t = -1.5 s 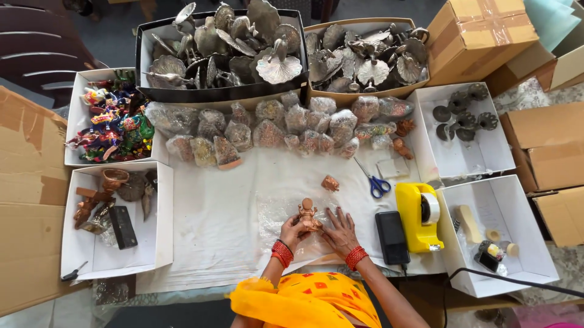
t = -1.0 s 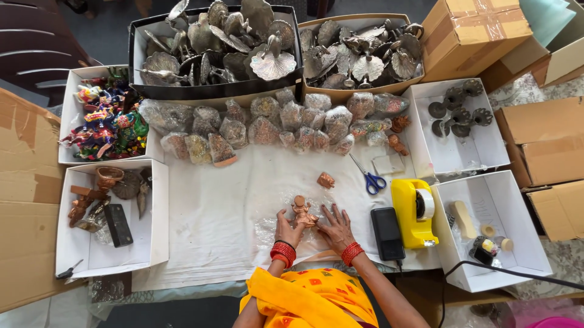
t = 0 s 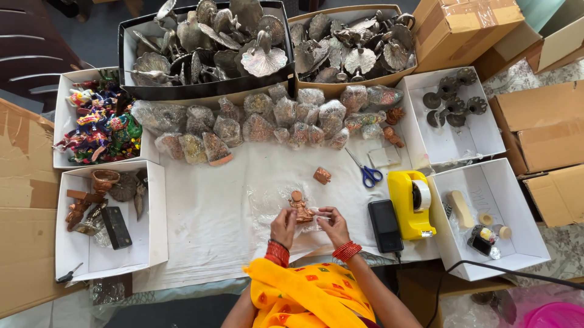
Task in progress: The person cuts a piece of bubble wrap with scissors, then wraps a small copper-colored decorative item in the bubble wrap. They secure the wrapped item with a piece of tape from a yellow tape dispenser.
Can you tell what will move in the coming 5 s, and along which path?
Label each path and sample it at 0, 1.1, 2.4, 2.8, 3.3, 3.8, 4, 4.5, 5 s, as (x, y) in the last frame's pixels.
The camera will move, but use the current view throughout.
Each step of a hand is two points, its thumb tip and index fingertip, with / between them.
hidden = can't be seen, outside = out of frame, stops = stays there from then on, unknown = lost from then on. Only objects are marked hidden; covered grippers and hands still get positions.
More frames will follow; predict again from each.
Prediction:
left hand: (295, 215)/(296, 211) (311, 193)/(304, 196) (280, 190)/(281, 187) (292, 186)/(296, 187) (280, 182)/(282, 185) (292, 183)/(273, 183) (284, 189)/(273, 184) (276, 190)/(275, 183) (267, 197)/(247, 180)
right hand: (318, 219)/(321, 210) (318, 218)/(318, 212) (293, 220)/(292, 199) (293, 217)/(292, 197) (293, 219)/(291, 195) (293, 218)/(292, 197) (293, 218)/(292, 196) (294, 218)/(289, 198) (293, 220)/(285, 201)

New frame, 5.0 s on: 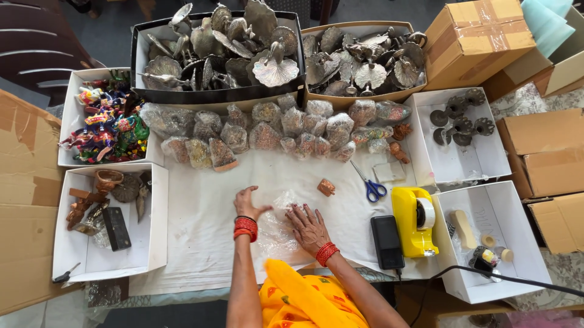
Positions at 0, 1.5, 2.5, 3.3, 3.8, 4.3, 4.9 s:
copper-colored figurine: hidden (282, 219) (295, 217) (299, 220) (300, 217) stops
clear bubble wrap sheet: (281, 222) (277, 222) (294, 218) (298, 221) (298, 217) (298, 215) (302, 214)
left hand: (270, 204)/(251, 187) (255, 207)/(251, 211) (284, 192)/(279, 193) (298, 203)/(289, 195) (306, 241)/(311, 236) (304, 229)/(302, 217) (309, 211)/(290, 211)
right hand: (295, 230)/(288, 210) (286, 219)/(284, 208) (302, 211)/(301, 199) (306, 206)/(301, 201) (311, 205)/(309, 199) stops

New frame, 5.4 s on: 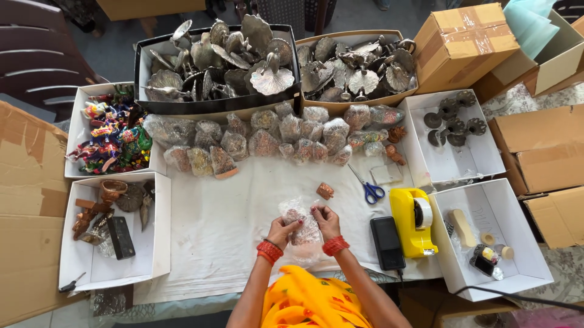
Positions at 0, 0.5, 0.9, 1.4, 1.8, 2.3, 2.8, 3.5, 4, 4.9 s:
copper-colored figurine: (298, 227) (294, 229) (297, 229) (296, 229) (298, 239) (293, 244) (295, 240) (296, 242) stops
clear bubble wrap sheet: (298, 227) (295, 224) (298, 224) (298, 224) (298, 235) (294, 238) (295, 236) (296, 239) stops
left hand: (300, 222)/(299, 218) (304, 221)/(300, 216) (310, 223)/(305, 217) (307, 220)/(303, 216) (309, 227)/(305, 223) (306, 232)/(300, 228) (307, 228)/(302, 227) (309, 231)/(304, 227) (307, 233)/(304, 227) (304, 229)/(300, 220)
right hand: (314, 208)/(314, 206) (324, 210)/(323, 205) (332, 203)/(328, 202) (332, 210)/(327, 202) (330, 213)/(325, 206) (340, 198)/(337, 191) (329, 203)/(328, 200) (318, 218)/(319, 215) (313, 224)/(314, 219) (314, 239)/(305, 224)

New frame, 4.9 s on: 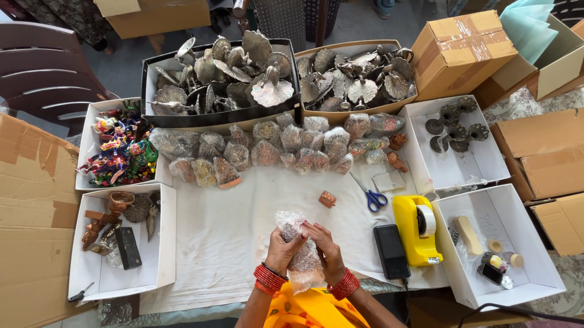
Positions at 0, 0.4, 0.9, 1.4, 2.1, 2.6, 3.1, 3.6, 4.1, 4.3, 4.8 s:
copper-colored figurine: (300, 248) (300, 240) (301, 224) (302, 210) (305, 205) (305, 205) (307, 204) (308, 203) (304, 207) stops
clear bubble wrap sheet: (299, 247) (299, 240) (300, 223) (302, 210) (305, 205) (305, 205) (307, 204) (308, 203) (304, 207) stops
left hand: (305, 234)/(301, 226) (306, 228)/(297, 219) (299, 202)/(286, 198) (306, 205)/(299, 194) (304, 201)/(301, 190) (308, 211)/(299, 189) (310, 216)/(301, 191) (317, 226)/(302, 190) (308, 230)/(301, 193) (310, 239)/(302, 195) (310, 241)/(299, 196)
right hand: (315, 244)/(305, 229) (322, 257)/(302, 227) (316, 236)/(310, 211) (325, 224)/(320, 204) (307, 247)/(318, 232) (309, 246)/(312, 243) (316, 248)/(315, 246) (322, 239)/(319, 239) (316, 232)/(319, 226) stops

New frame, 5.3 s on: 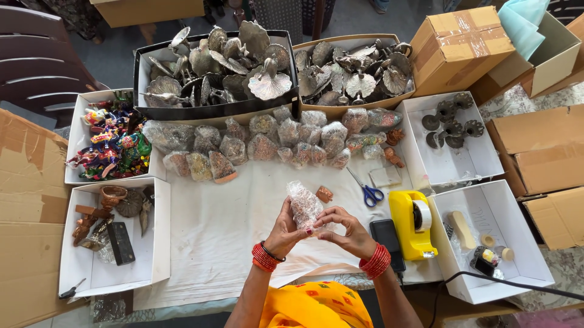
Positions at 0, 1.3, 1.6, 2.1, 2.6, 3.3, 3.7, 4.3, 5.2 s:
copper-colored figurine: (306, 209) (306, 208) (307, 209) (308, 212) (309, 211) (312, 209) (314, 209) (312, 209) (313, 219)
clear bubble wrap sheet: (306, 208) (306, 208) (307, 209) (309, 212) (310, 211) (313, 209) (316, 209) (314, 209) (315, 220)
left hand: (308, 231)/(300, 194) (312, 221)/(299, 196) (313, 222)/(302, 199) (315, 224)/(306, 201) (323, 227)/(311, 203) (323, 219)/(314, 200) (324, 218)/(316, 199) (324, 224)/(311, 202) (325, 238)/(315, 210)
right hand: (320, 235)/(317, 226) (329, 219)/(327, 218) (332, 221)/(332, 223) (339, 223)/(342, 227) (335, 220)/(336, 223) (340, 226)/(342, 230) (347, 223)/(353, 227) (361, 210)/(362, 210) (334, 207)/(337, 202)

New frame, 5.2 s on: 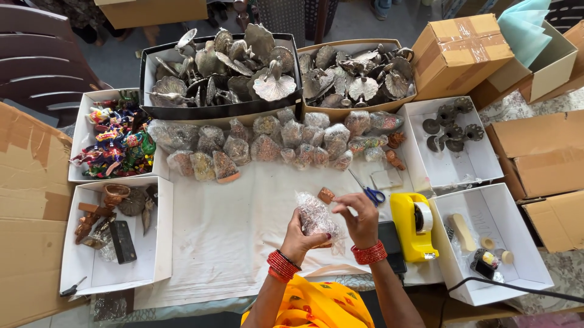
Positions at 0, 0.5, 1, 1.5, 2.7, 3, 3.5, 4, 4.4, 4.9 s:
copper-colored figurine: (315, 218) (309, 211) (306, 211) (305, 208) (306, 204) (308, 203) (310, 203) (311, 205) (316, 211) (319, 221)
clear bubble wrap sheet: (317, 219) (309, 211) (306, 210) (304, 206) (306, 203) (308, 202) (310, 203) (311, 204) (316, 209) (319, 220)
left hand: (327, 236)/(316, 209) (320, 228)/(312, 205) (314, 223)/(310, 204) (310, 216)/(306, 199) (312, 210)/(306, 193) (315, 211)/(308, 192) (309, 207)/(309, 193) (318, 218)/(315, 193) (325, 231)/(321, 196) (327, 251)/(326, 208)
right hand: (336, 205)/(339, 200) (326, 227)/(328, 220) (322, 231)/(325, 222) (316, 236)/(317, 221) (311, 246)/(335, 205) (312, 236)/(325, 211) (327, 233)/(339, 212) (327, 228)/(327, 225) (328, 229)/(335, 214) (323, 234)/(328, 222)

